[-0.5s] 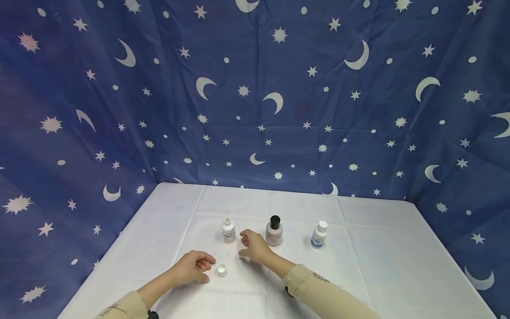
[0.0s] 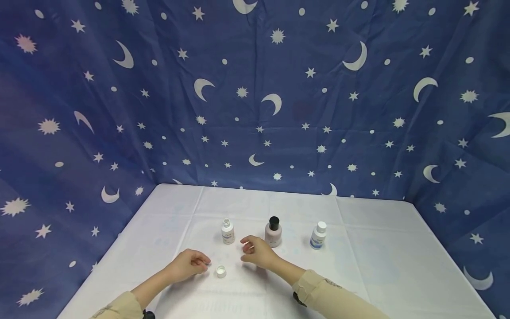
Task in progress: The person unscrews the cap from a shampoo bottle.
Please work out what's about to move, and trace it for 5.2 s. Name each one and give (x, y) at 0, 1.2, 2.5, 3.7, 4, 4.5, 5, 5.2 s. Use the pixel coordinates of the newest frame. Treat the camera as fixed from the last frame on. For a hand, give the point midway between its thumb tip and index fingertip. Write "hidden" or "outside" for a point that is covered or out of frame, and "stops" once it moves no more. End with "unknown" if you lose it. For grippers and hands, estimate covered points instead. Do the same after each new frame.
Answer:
left hand: (208, 268) (223, 243) (253, 222) (273, 224) stops
right hand: (240, 252) (267, 252) (285, 249) (284, 237) (278, 231) (274, 232) (271, 234) (271, 234)

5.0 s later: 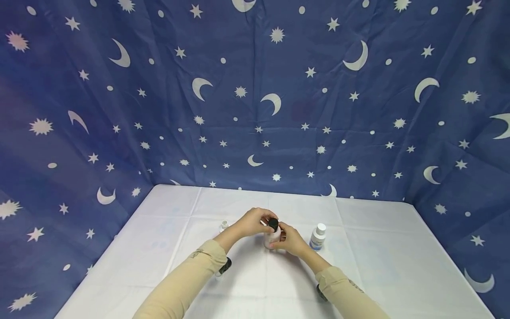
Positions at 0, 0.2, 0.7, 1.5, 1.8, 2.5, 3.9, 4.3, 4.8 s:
pale pink shampoo bottle: (272, 238) (272, 238) (272, 239) (277, 246) (277, 251) (276, 258) (275, 247) stops
black shampoo bottle cap: (273, 224) (273, 224) (272, 225) (268, 234) (267, 239) (263, 247) (263, 236) stops
left hand: (274, 225) (274, 225) (273, 226) (270, 235) (269, 240) (267, 247) (265, 234) stops
right hand: (269, 235) (270, 236) (270, 237) (273, 244) (273, 249) (269, 257) (270, 245) stops

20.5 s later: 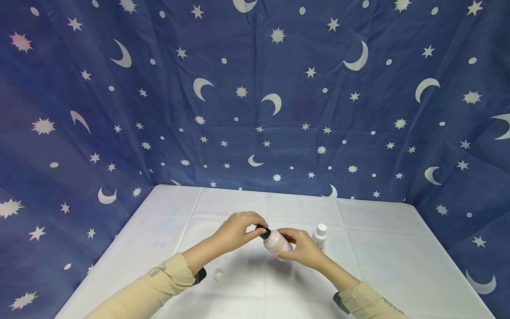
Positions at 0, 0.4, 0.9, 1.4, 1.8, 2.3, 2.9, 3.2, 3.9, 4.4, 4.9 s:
black shampoo bottle cap: (264, 231) (263, 233) (263, 230) (263, 230) (264, 230) (264, 231) (264, 230) (263, 228) (254, 222) (247, 227) (247, 230)
left hand: (266, 230) (264, 233) (265, 231) (267, 228) (267, 230) (265, 233) (265, 230) (265, 229) (255, 224) (248, 229) (249, 233)

